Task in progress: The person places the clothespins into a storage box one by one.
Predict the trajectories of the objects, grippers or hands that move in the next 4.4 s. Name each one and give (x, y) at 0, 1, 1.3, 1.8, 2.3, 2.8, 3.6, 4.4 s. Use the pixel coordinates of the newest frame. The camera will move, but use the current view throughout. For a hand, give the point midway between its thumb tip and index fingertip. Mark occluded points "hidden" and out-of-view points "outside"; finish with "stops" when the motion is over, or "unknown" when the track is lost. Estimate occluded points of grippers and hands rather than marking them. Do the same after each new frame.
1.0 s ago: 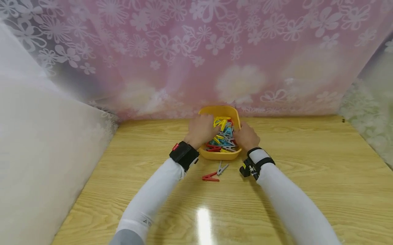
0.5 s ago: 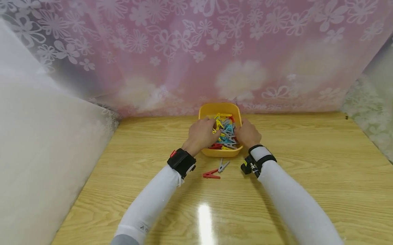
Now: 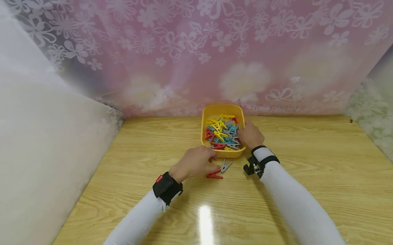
red clothespin: (214, 176) (216, 146) (220, 117) (227, 125) stops
left hand: (220, 165) (221, 150) (227, 121) (223, 125) (222, 146) (225, 163) (230, 168) (223, 125)

